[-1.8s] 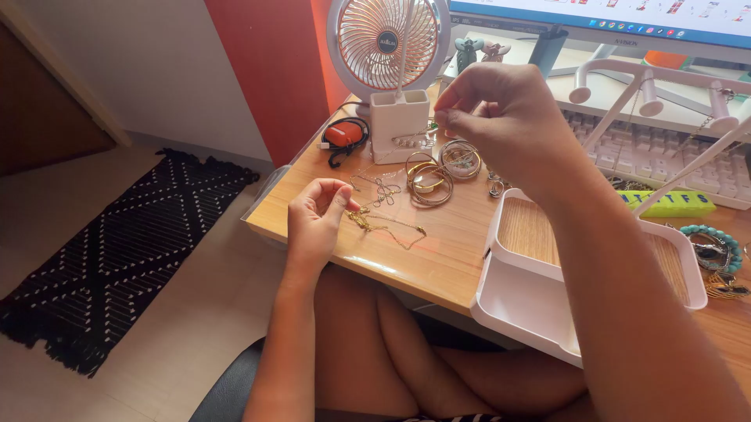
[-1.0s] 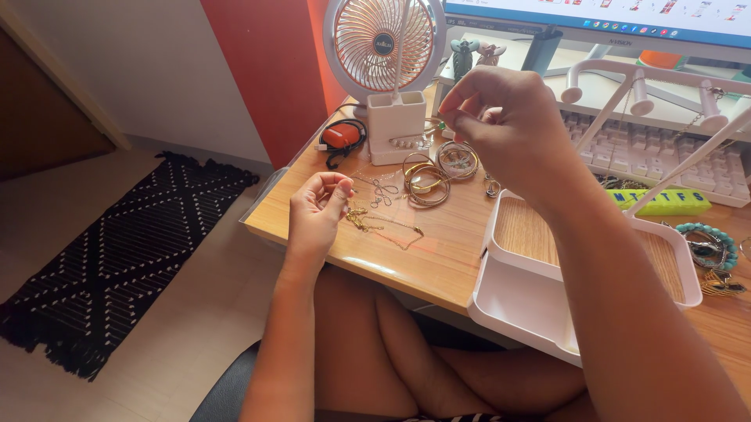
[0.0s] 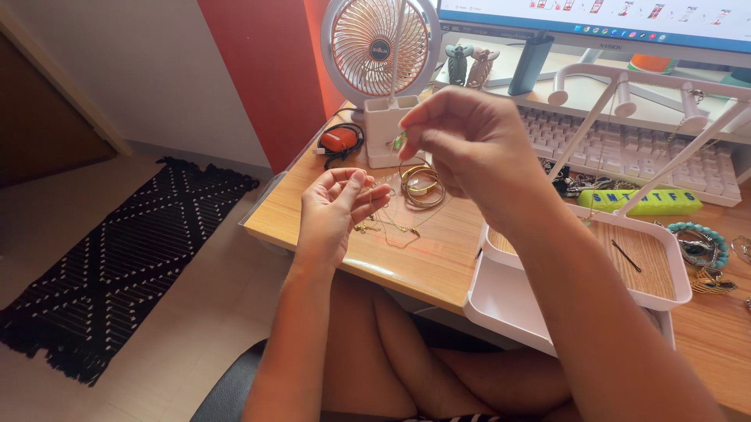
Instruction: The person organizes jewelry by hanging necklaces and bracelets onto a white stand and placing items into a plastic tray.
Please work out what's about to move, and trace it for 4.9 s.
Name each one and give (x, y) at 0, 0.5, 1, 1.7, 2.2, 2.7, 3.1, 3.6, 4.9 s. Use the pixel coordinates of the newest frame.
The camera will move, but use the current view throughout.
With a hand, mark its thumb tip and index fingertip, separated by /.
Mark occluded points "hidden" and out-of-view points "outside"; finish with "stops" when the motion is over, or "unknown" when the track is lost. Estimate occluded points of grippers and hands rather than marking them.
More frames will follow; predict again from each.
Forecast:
gold necklace with green pendant: (399, 145) (395, 216) (390, 224) (528, 176) (728, 228) (688, 242) (662, 256) (713, 281) (615, 212)
left hand: (358, 172)/(362, 175) (350, 162)/(354, 163) (357, 151)/(362, 153) (376, 174)/(378, 181) (466, 218)/(467, 225) (561, 108)/(598, 78) outside outside (612, 98)/(601, 97)
right hand: (417, 135)/(406, 129) (406, 208)/(398, 206) (404, 219)/(394, 215) (559, 181)/(551, 167) outside (699, 255)/(669, 234) (685, 254)/(659, 239) outside outside

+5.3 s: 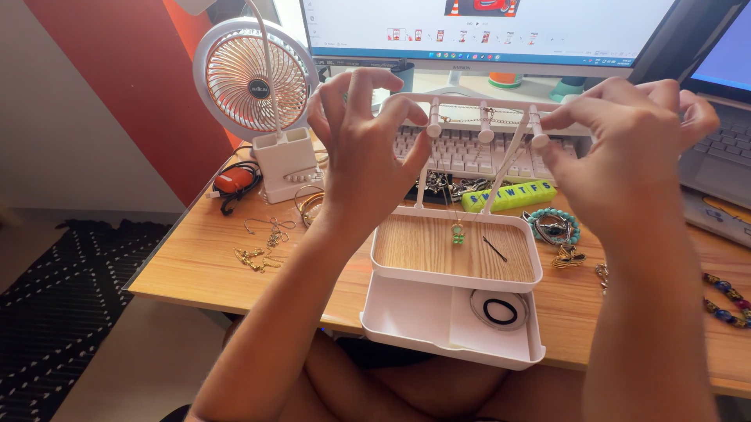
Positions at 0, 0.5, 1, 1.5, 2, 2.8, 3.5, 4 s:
gold necklace with green pendant: (458, 232) (458, 235) (458, 236) (456, 236) (454, 235) (467, 224) (467, 267) (430, 393)
left hand: (423, 134)/(416, 128) (428, 102)/(429, 95) (429, 98)/(429, 95) (404, 125)/(411, 111) (438, 142)/(424, 147) (410, 126)/(399, 132) (398, 246)/(395, 244) (354, 356)/(365, 367)
right hand: (542, 149)/(555, 139) (543, 111)/(540, 95) (543, 103)/(547, 92) (576, 122)/(566, 107) (519, 146)/(538, 138) (578, 137)/(583, 134) (603, 253)/(606, 263) (527, 394)/(515, 372)

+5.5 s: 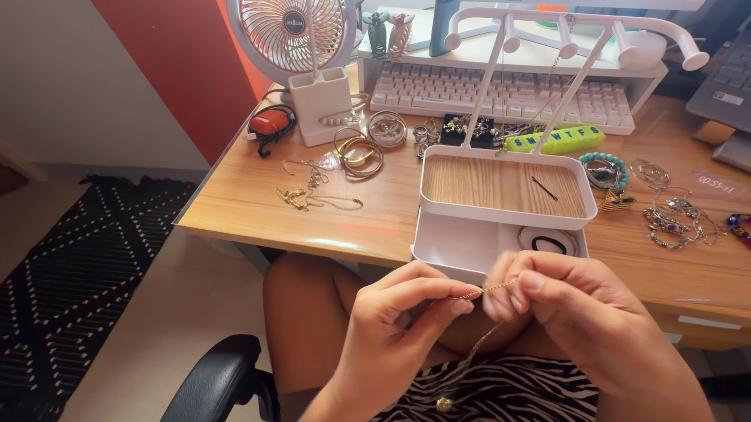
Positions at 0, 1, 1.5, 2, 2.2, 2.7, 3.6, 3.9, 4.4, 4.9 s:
gold necklace with green pendant: (483, 316) (483, 284) (493, 302) (488, 280) (488, 269) (499, 257) (518, 212) (531, 211) (568, 229) (536, 276)
left hand: (464, 308)/(473, 290) (441, 283)/(445, 272) (483, 307)/(475, 285) (478, 280)/(473, 267) (480, 271)/(477, 264) (491, 255)/(489, 252) (468, 222)/(471, 202) (486, 229)/(489, 209) (522, 262)/(527, 250) (521, 260)/(521, 250)
right hand: (534, 285)/(528, 311) (533, 304)/(527, 281) (517, 307)/(511, 293) (495, 289)/(494, 263) (500, 281)/(495, 265) (511, 256)/(513, 247) (566, 208)/(573, 212) (581, 201)/(591, 209) (608, 202)/(619, 215) (568, 250)/(585, 250)

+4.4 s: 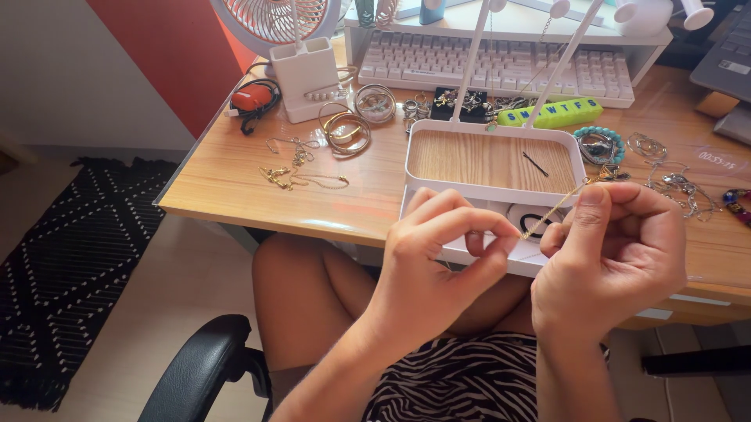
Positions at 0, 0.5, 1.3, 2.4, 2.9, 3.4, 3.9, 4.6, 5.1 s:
gold necklace with green pendant: (552, 212) (516, 262) (517, 245) (528, 159) (464, 192) (455, 167) (499, 166) (507, 133) (507, 114)
left hand: (503, 248)/(507, 235) (501, 245)/(500, 234) (504, 247)/(500, 233) (491, 81)/(496, 79) (527, 33)/(566, 25) outside/(541, 3) outside outside outside
right hand: (594, 183)/(605, 197) (551, 234)/(569, 234) (530, 250)/(547, 246) (616, 125)/(607, 114) (561, 94)/(555, 54) (562, 31)/(554, 29) (578, 20)/(575, 20) (656, 20)/(656, 9) (642, 9)/(648, 2)

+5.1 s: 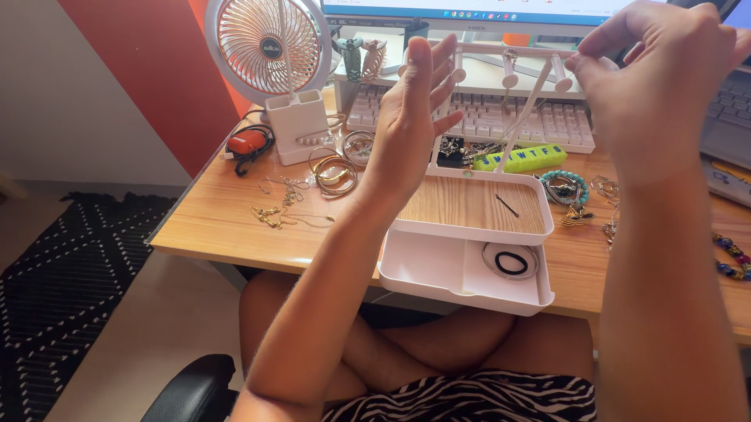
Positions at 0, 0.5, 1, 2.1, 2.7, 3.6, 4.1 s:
gold necklace with green pendant: (481, 158) (479, 156) (485, 157) (457, 155) stops
tangled thin gold chain necklace: (282, 216) (282, 216) (282, 216) (282, 216) (311, 214) (233, 187) (204, 218)
left hand: (410, 56)/(446, 36) (413, 56)/(447, 40) (416, 72)/(448, 56) (269, 170)/(268, 159) (324, 215)/(322, 203) (281, 128)/(278, 126) (275, 107)/(273, 85)
right hand: (590, 74)/(592, 69) (587, 77)/(590, 74) (581, 84)/(583, 78) (557, 180)/(570, 181) (467, 240)/(478, 238) (452, 246)/(461, 246) (436, 250)/(443, 249)

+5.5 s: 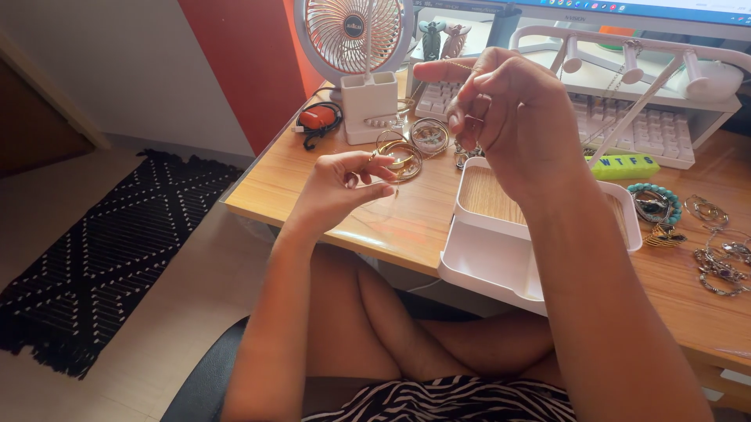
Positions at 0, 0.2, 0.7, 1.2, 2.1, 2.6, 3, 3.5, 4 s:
tangled thin gold chain necklace: (393, 164) (390, 165) (385, 171) (381, 167) (397, 163) (392, 161) (387, 167) (393, 182) (392, 181)
left hand: (389, 189)/(392, 161) (390, 186)/(394, 161) (380, 181)/(392, 156) (373, 180)/(384, 155) (386, 171)/(384, 159) (394, 164)/(396, 155) (392, 159)/(393, 155) (385, 148)/(388, 146) (391, 191)/(380, 173)
right hand: (487, 84)/(488, 96) (487, 85)/(488, 97) (482, 95)/(474, 98) (463, 109)/(442, 82) (447, 125)/(441, 76) (448, 118)/(438, 79) (438, 129)/(427, 85) (430, 141)/(428, 84) (441, 113)/(438, 59)

